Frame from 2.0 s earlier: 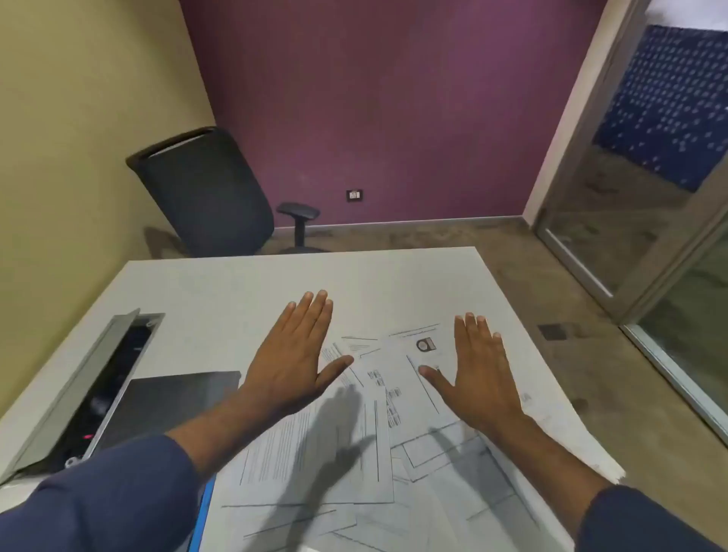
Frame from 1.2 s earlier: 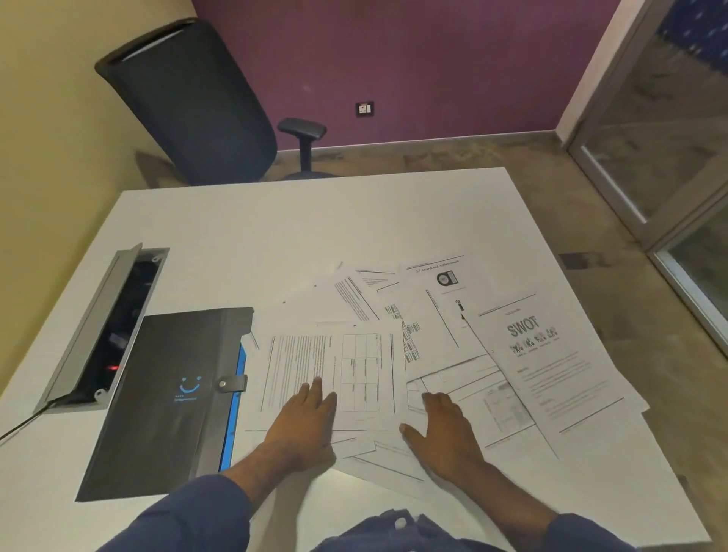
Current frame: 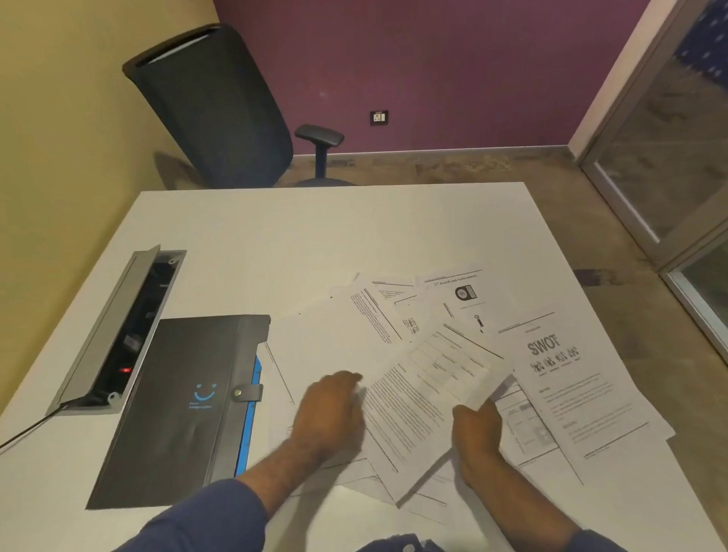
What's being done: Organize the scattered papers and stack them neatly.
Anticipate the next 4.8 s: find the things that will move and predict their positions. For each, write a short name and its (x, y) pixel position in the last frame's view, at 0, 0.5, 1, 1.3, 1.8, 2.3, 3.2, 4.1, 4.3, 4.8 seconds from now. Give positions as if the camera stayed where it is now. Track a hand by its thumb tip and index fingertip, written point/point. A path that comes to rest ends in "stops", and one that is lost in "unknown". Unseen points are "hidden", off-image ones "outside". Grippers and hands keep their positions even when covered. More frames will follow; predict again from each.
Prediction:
mostly blank sheet with one paragraph: (332, 341) (332, 334) (335, 334) (356, 322) (412, 376) (412, 363) (419, 369) (491, 360) (489, 356) (455, 359)
organization chart sheet: (409, 324) (409, 324) (409, 324) (409, 324) (409, 324) (409, 324) (409, 324) (435, 295) (430, 291) (374, 332)
left hand: (363, 391)/(361, 372) (324, 396)/(321, 391) (329, 390)/(322, 394) (355, 359)/(355, 358) (448, 426)/(442, 429) (387, 346)/(378, 327) (330, 384)/(322, 367) (382, 355)/(373, 326) (382, 354)/(370, 324) (314, 380)/(313, 394)
right hand: (459, 416)/(459, 389) (477, 418)/(470, 401) (482, 413)/(478, 393) (467, 403)/(461, 384) (448, 381)/(439, 377) (452, 372)/(448, 351) (465, 365)/(461, 357) (525, 397)/(529, 400) (521, 393)/(532, 399) (490, 384)/(488, 375)

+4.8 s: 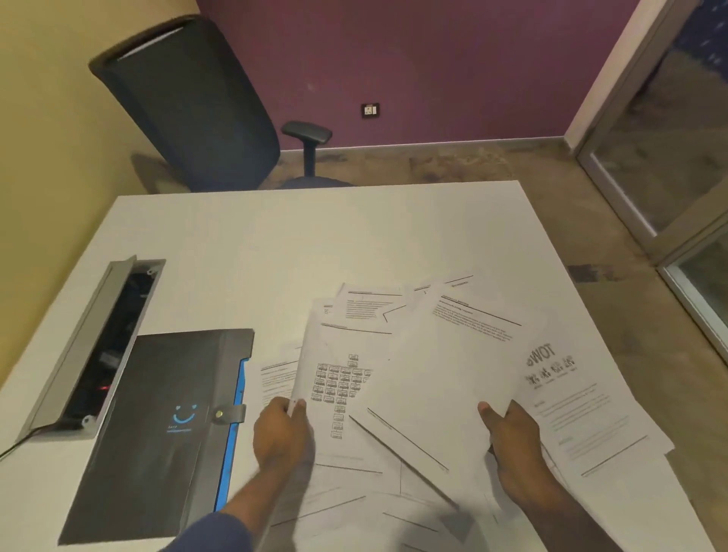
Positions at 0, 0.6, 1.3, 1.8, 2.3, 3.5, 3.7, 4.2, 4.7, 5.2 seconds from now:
mostly blank sheet with one paragraph: (441, 389) (432, 404) (409, 380) (383, 388) (394, 383) (360, 399) (365, 405) (356, 402) (355, 413) (356, 419)
organization chart sheet: (341, 387) (315, 457) (236, 510) hidden hidden hidden hidden hidden hidden hidden
SWOT sheet: (572, 401) (572, 401) (572, 401) (572, 401) (572, 401) (572, 401) (578, 405) (569, 402) (478, 364) (477, 375)
left hand: (298, 401)/(297, 415) (281, 441)/(280, 435) (244, 369)/(252, 337) (296, 402)/(324, 369) (354, 375)/(345, 345) (321, 395)/(318, 393) (327, 397)/(318, 392) (319, 397)/(310, 393) (316, 405)/(307, 404) (318, 408)/(308, 407)
right hand: (481, 405)/(479, 395) (467, 419)/(466, 410) (450, 400)/(445, 385) (437, 393)/(433, 367) (447, 383)/(456, 369) (512, 424)/(531, 401) (529, 419)/(548, 407) (528, 411)/(522, 412) (415, 406)/(440, 379) (440, 417)/(451, 398)

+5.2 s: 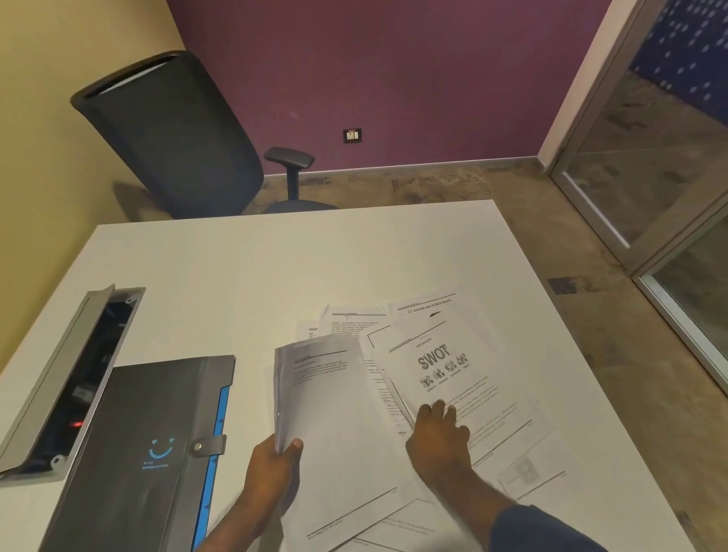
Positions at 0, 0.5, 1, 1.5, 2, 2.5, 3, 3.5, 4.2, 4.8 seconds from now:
SWOT sheet: (457, 393) (463, 406) (377, 436) (356, 443) (341, 424) (316, 405) (315, 349) (347, 391) (367, 424) (457, 407)
sheet with award pictures: (432, 308) (445, 320) (369, 327) (376, 314) (440, 376) (432, 385) (400, 483) stops
left hand: (299, 435)/(290, 434) (296, 435)/(289, 433) (326, 404)/(334, 401) (317, 412)/(320, 405) (292, 405)/(295, 391) (256, 373)/(264, 360) (265, 338)/(264, 319) (318, 380)/(306, 354) (346, 441)/(341, 415) (335, 425)/(329, 385)
right hand: (425, 438)/(435, 417) (454, 410)/(438, 391) (354, 440)/(337, 426) (354, 445)/(361, 429) (386, 410)/(409, 378) (354, 386)/(380, 338) (365, 334)/(371, 306) (394, 380)/(401, 361) (398, 429)/(400, 416) (481, 409)/(489, 394)

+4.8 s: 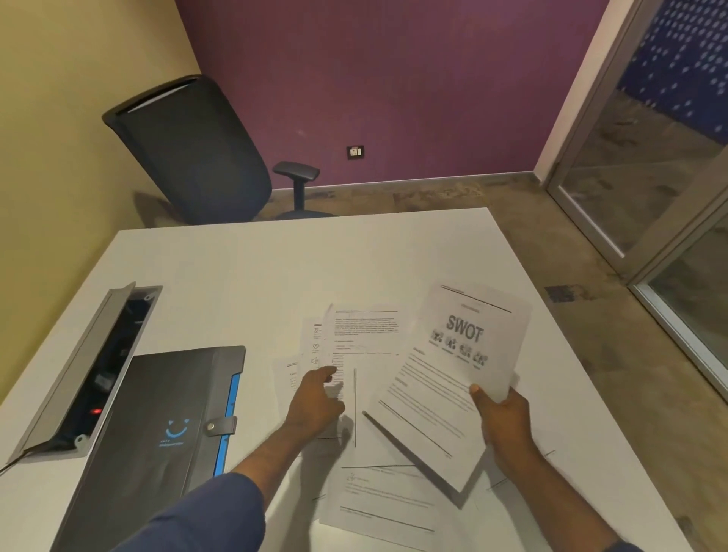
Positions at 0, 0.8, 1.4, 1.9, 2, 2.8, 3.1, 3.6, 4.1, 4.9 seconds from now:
SWOT sheet: (449, 381) (475, 383) (465, 364) (445, 372) (442, 374) (405, 377) (386, 370) (382, 349) (383, 387) (362, 354)
sheet with award pictures: (366, 421) (385, 405) (379, 362) (372, 360) (371, 362) (331, 331) (329, 307) hidden hidden hidden
sheet with dense text: (366, 336) (366, 336) (366, 336) (348, 317) (345, 313) (316, 283) hidden hidden hidden hidden
sheet with small icons: (314, 339) (314, 339) (314, 339) (314, 339) (311, 337) (295, 325) (303, 324) hidden hidden hidden
left hand: (339, 404)/(333, 369) (379, 373)/(381, 343) (351, 363)/(346, 370) (346, 379)/(298, 373) (346, 381)/(301, 373) (305, 373)/(303, 356) (315, 382)/(326, 363) (334, 359)/(328, 336) (342, 377)/(344, 359) (315, 339)/(312, 334)
right hand: (472, 386)/(480, 375) (494, 389)/(500, 377) (483, 373)/(490, 361) (467, 381)/(470, 367) (465, 383)/(469, 368) (435, 380)/(430, 368) (416, 383)/(412, 359) (412, 360)/(417, 338) (417, 383)/(415, 355) (421, 378)/(436, 354)

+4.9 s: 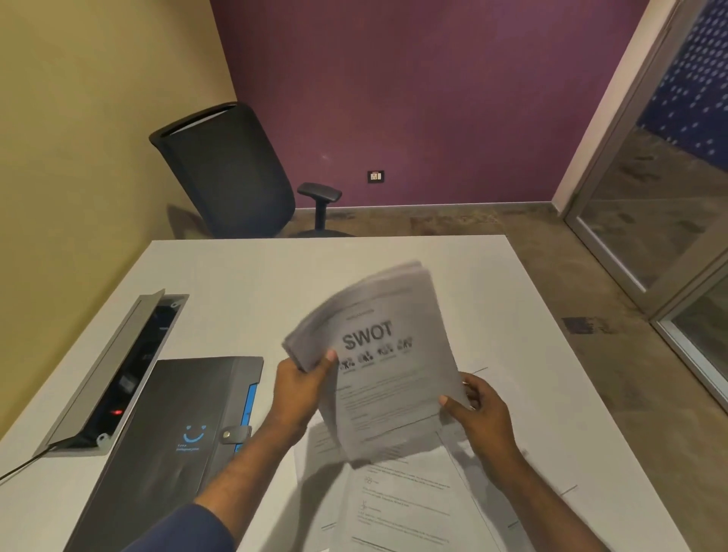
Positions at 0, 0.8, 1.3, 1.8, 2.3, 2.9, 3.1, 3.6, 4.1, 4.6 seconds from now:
SWOT sheet: (381, 370) (402, 377) (391, 379) (391, 402) (392, 412) (381, 400) (401, 397) (461, 388) (464, 400) (446, 401)
sheet with text paragraphs: (318, 478) (318, 478) (318, 478) (318, 478) (318, 478) (318, 478) (318, 478) (318, 478) (318, 478) (308, 440)
sheet with short text sections: (404, 501) (404, 501) (404, 501) (404, 501) (404, 501) (404, 501) (404, 501) (409, 496) (397, 484) (351, 445)
left hand: (336, 352)/(334, 348) (289, 334)/(304, 340) (335, 368)/(336, 359) (345, 423)/(339, 402) (331, 403)/(335, 397) (342, 347)/(350, 358) (358, 340)/(364, 323) (383, 452)/(353, 427) (361, 450)/(364, 455) (322, 456)/(298, 451)
right hand: (438, 398)/(453, 376) (456, 392)/(451, 371) (447, 390)/(445, 373) (438, 441)/(439, 426) (440, 444)/(440, 430) (422, 383)/(409, 373) (433, 379)/(435, 394) (495, 391)/(495, 381) (501, 402)/(500, 396) (480, 404)/(479, 395)

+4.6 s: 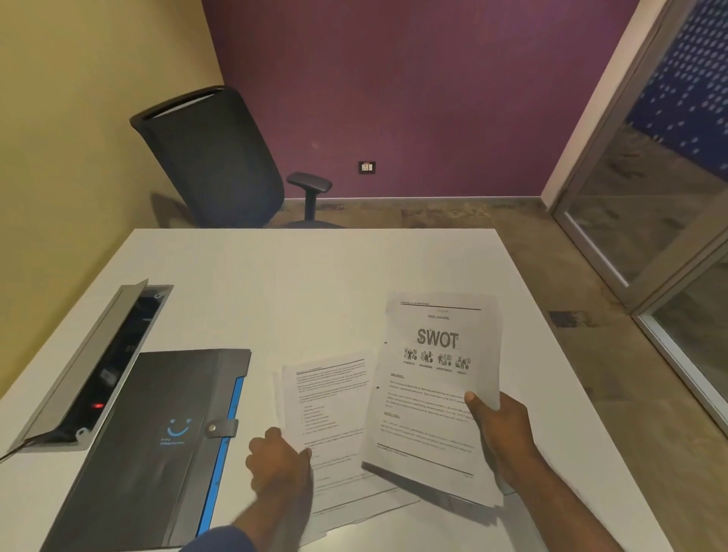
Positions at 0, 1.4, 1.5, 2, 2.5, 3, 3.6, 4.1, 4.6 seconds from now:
SWOT sheet: (435, 394) (410, 395) (404, 399) (398, 381) (398, 396) (398, 419) (378, 430) (383, 429) (377, 419)
sheet with gray picture: (493, 493) (493, 493) (493, 493) (493, 493) (493, 493) (493, 493) (492, 436) (474, 388) (453, 363)
sheet with text paragraphs: (293, 438) (336, 371) (338, 369) hidden hidden hidden hidden hidden hidden
sheet with short text sections: (339, 438) (353, 340) (351, 336) hidden hidden hidden hidden hidden hidden
left hand: (310, 449)/(286, 444) (343, 382)/(353, 365) (339, 364)/(354, 363) (351, 383)/(353, 358) (363, 397)/(366, 384) (348, 387)/(358, 391) (331, 399)/(335, 403) (336, 399)/(341, 402) (326, 386)/(329, 379)
right hand: (468, 397)/(467, 388) (443, 384)/(444, 362) (444, 384)/(455, 361) (431, 377)/(432, 367) (420, 421)/(423, 407) (451, 394)/(443, 396) (497, 469)/(538, 456) (472, 430)/(466, 415) (439, 417)/(429, 404)

